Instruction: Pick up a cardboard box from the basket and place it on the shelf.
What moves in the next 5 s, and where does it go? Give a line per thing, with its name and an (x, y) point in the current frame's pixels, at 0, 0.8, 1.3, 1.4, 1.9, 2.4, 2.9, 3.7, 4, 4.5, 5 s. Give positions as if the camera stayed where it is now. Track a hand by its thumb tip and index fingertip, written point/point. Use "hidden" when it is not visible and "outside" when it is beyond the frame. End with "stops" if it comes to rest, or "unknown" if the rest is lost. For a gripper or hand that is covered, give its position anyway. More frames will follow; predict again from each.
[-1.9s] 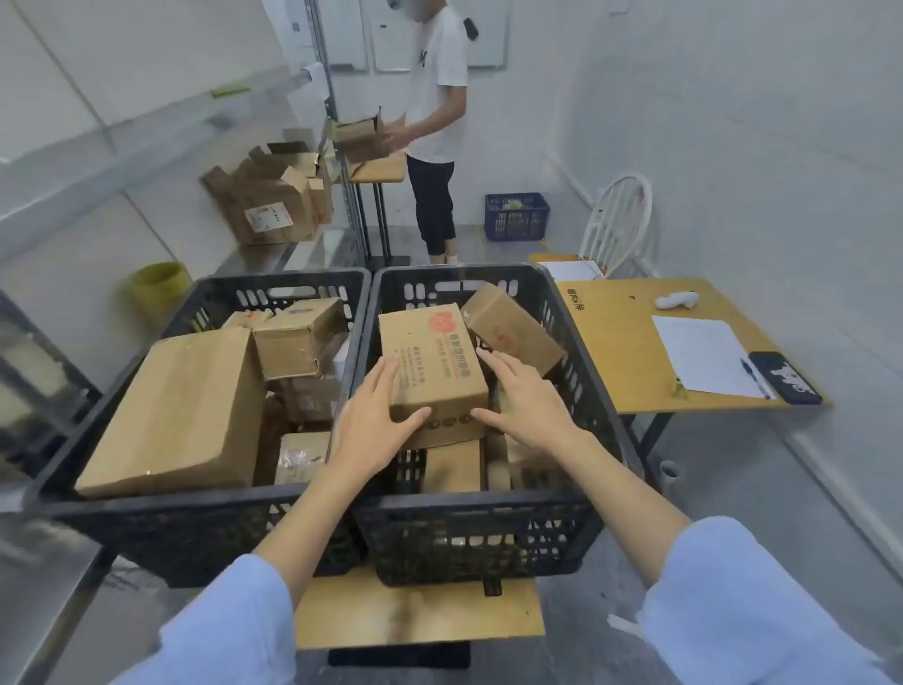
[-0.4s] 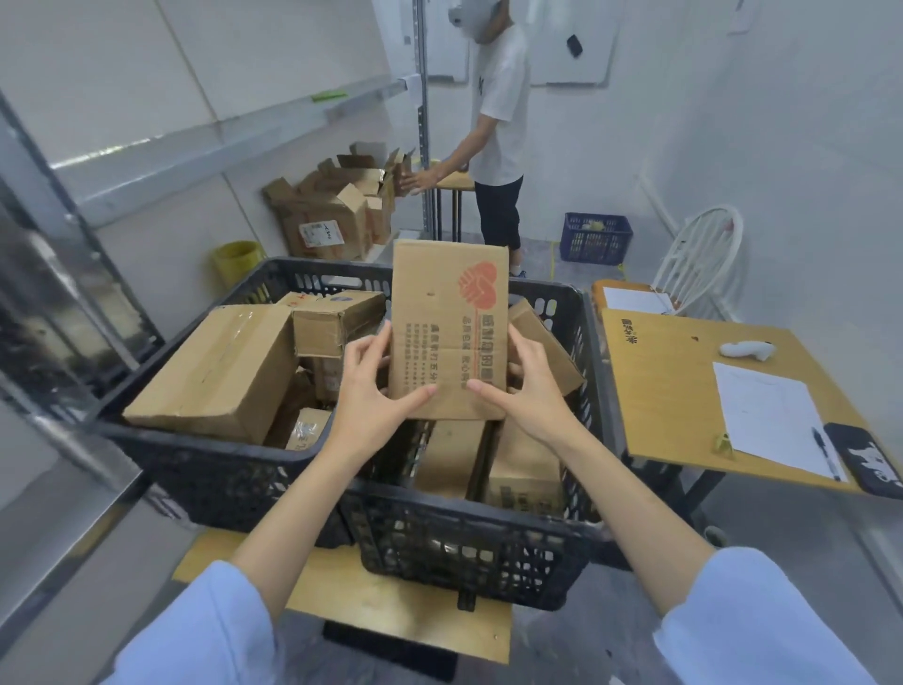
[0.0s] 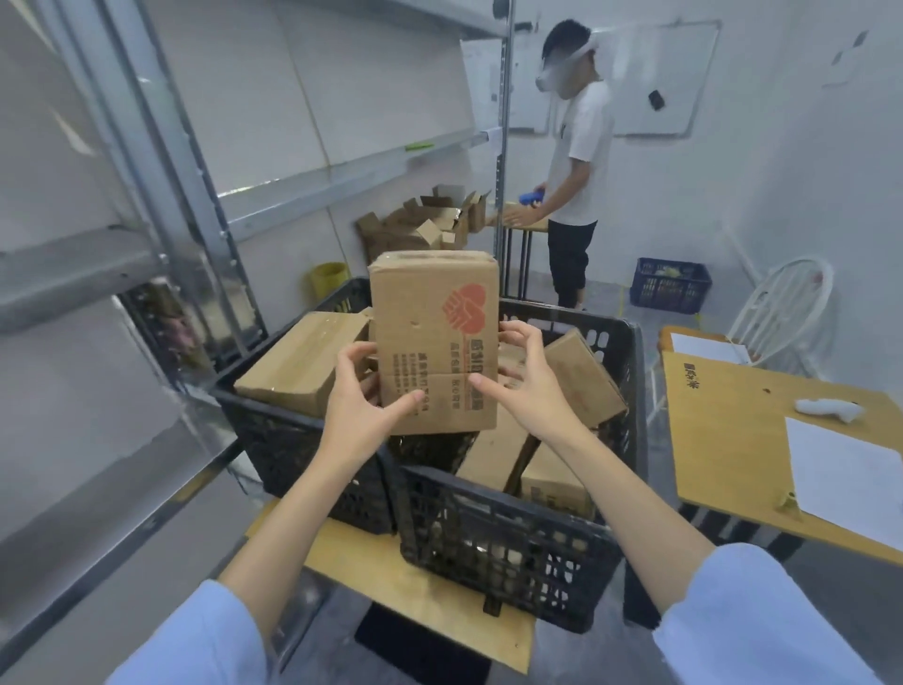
cardboard box with red heart logo: (436, 340) (189, 437) outside outside outside hidden hidden hidden hidden hidden hidden
left hand: (423, 394)/(380, 344) (192, 504)/(84, 435) outside outside outside unknown
right hand: (470, 374)/(499, 322) (242, 462)/(284, 351) (35, 570)/(105, 459) outside/(57, 490) outside outside unknown

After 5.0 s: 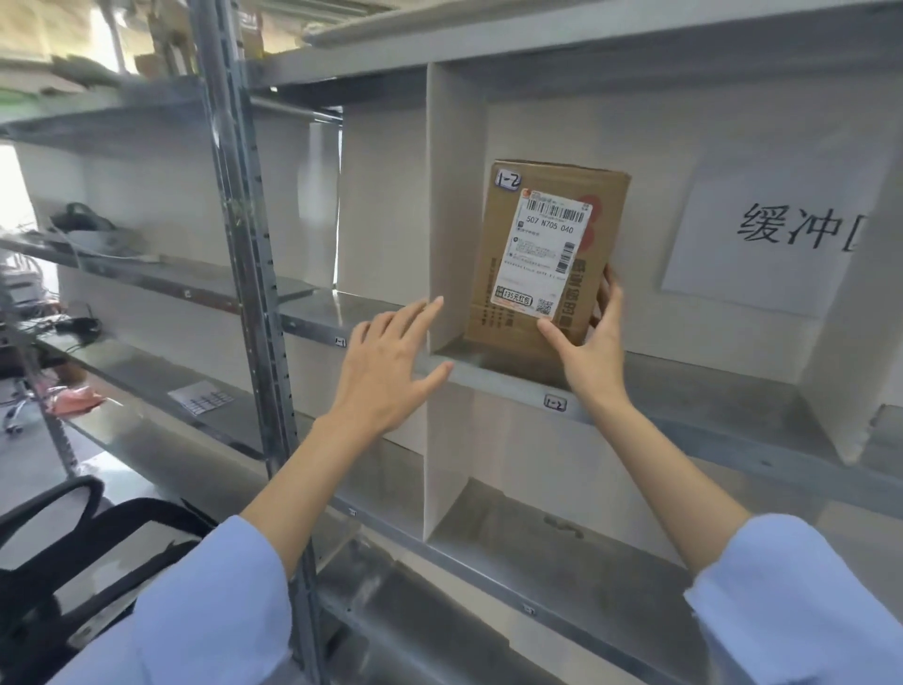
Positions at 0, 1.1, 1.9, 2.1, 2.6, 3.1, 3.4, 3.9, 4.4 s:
cardboard box with red heart logo: (545, 260) (522, 280) stops
left hand: (447, 356)/(435, 293) (509, 393)/(519, 336) unknown
right hand: (537, 319)/(601, 266) (597, 389)/(646, 349) unknown

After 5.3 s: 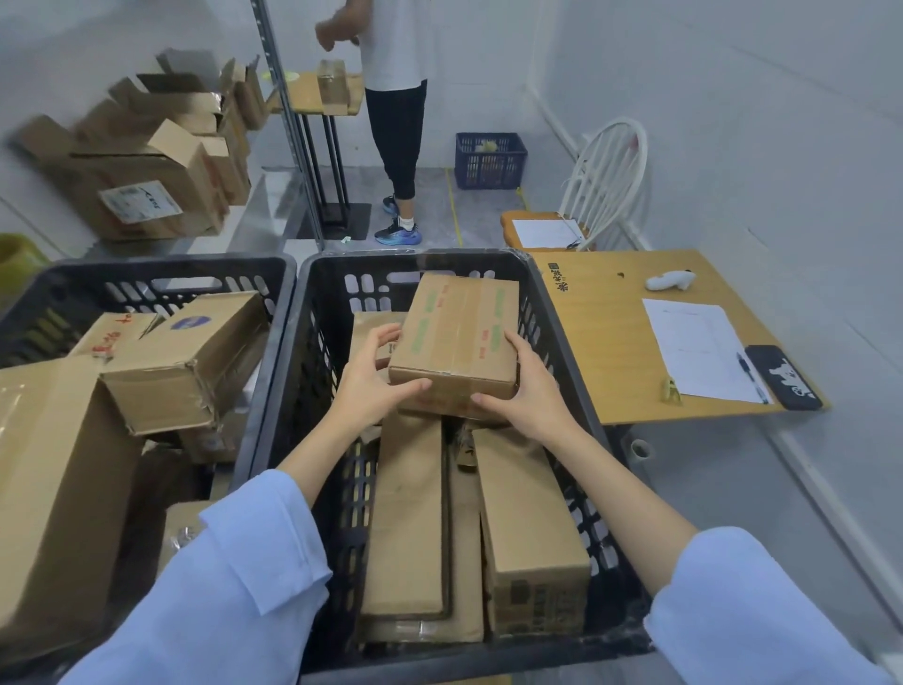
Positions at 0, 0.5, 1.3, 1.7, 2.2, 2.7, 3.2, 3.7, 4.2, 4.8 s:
cardboard box with green-printed tape: (456, 343) (436, 303) (21, 682) hidden hidden hidden hidden hidden hidden hidden
left hand: (429, 380)/(402, 328) (415, 340)/(364, 283) outside unknown
right hand: (471, 395)/(508, 327) (458, 357)/(492, 295) (212, 638)/(195, 443) unknown

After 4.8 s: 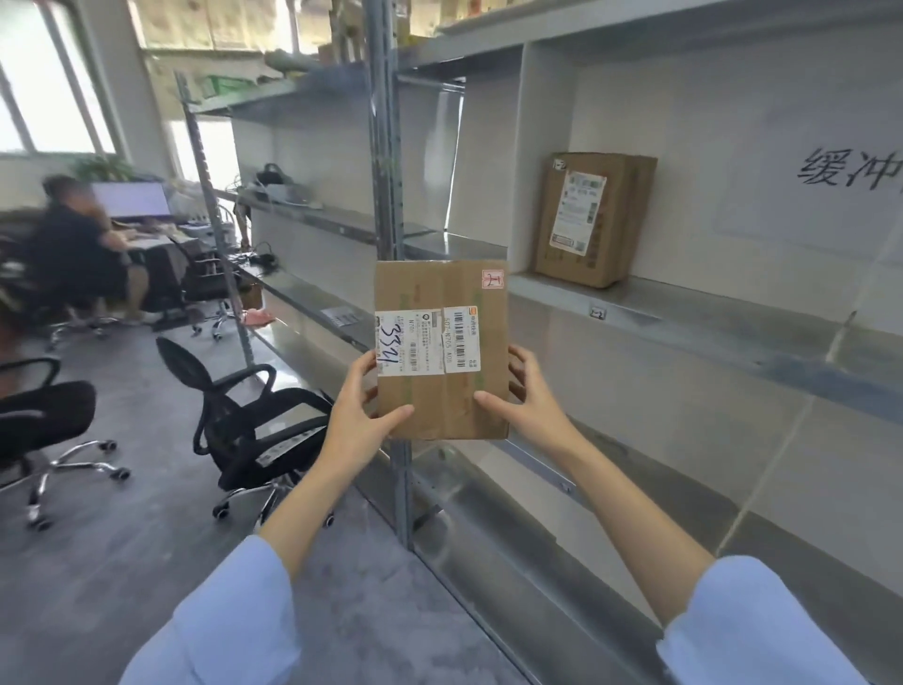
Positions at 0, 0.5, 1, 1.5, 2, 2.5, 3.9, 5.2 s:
cardboard box with green-printed tape: (442, 349) (389, 330) (363, 315) (373, 319) (421, 316) (436, 319) (404, 308) hidden
left hand: (412, 404)/(384, 343) (363, 366)/(342, 331) (340, 340)/(330, 311) (357, 346)/(358, 320) (377, 340)/(378, 324) (391, 346)/(391, 330) (463, 373)/(485, 353) unknown
right hand: (473, 393)/(500, 344) (408, 358)/(436, 322) (375, 336)/(407, 313) (389, 352)/(420, 334) (431, 349)/(461, 335) (442, 353)/(469, 340) (489, 397)/(531, 391) unknown

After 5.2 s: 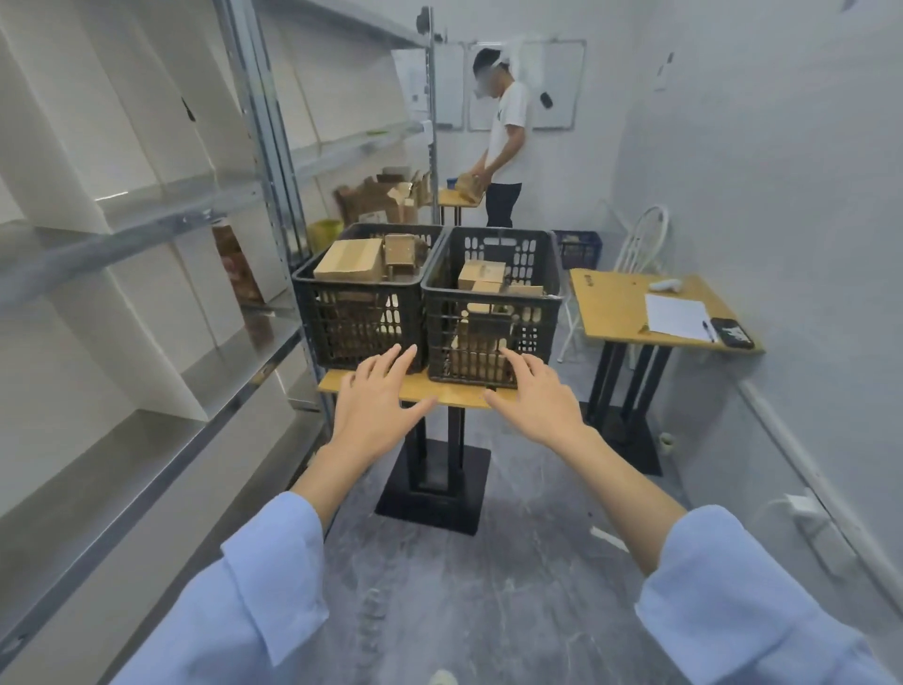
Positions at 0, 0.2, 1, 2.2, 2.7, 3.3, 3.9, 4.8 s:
narrow cardboard box: (523, 295) (523, 295) (523, 295) (512, 268) (462, 231) (390, 235) (312, 254) (211, 309)
left hand: (433, 389)/(411, 341) (448, 327)/(432, 289) (512, 278)/(499, 261) (506, 273)/(498, 253) (465, 243)/(441, 224) (409, 247)/(364, 223) (347, 276)/(289, 260) (266, 347)/(164, 335)
right hand: (484, 388)/(505, 348) (493, 332)/(513, 301) (528, 286)/(536, 264) (510, 271)/(525, 246) (471, 251)/(481, 223) (410, 252)/(406, 218) (352, 275)/(327, 242) (283, 336)/(216, 286)

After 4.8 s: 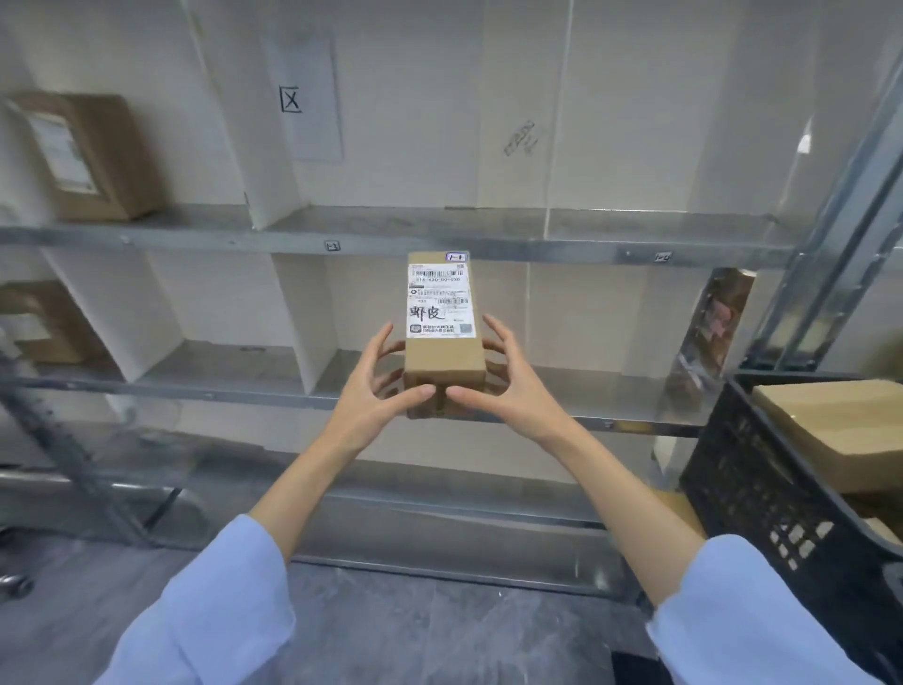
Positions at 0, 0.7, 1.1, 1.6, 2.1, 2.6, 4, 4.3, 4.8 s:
narrow cardboard box: (443, 331) (193, 312) outside outside outside outside outside hidden hidden
left hand: (430, 389)/(395, 323) (204, 386)/(178, 334) (17, 395)/outside outside outside outside outside (5, 251)/(50, 225) (196, 355)/(233, 303)
right hand: (448, 395)/(480, 317) (220, 378)/(256, 315) (26, 383)/(63, 309) outside outside outside outside (41, 252)/(61, 214) (193, 388)/(239, 352)

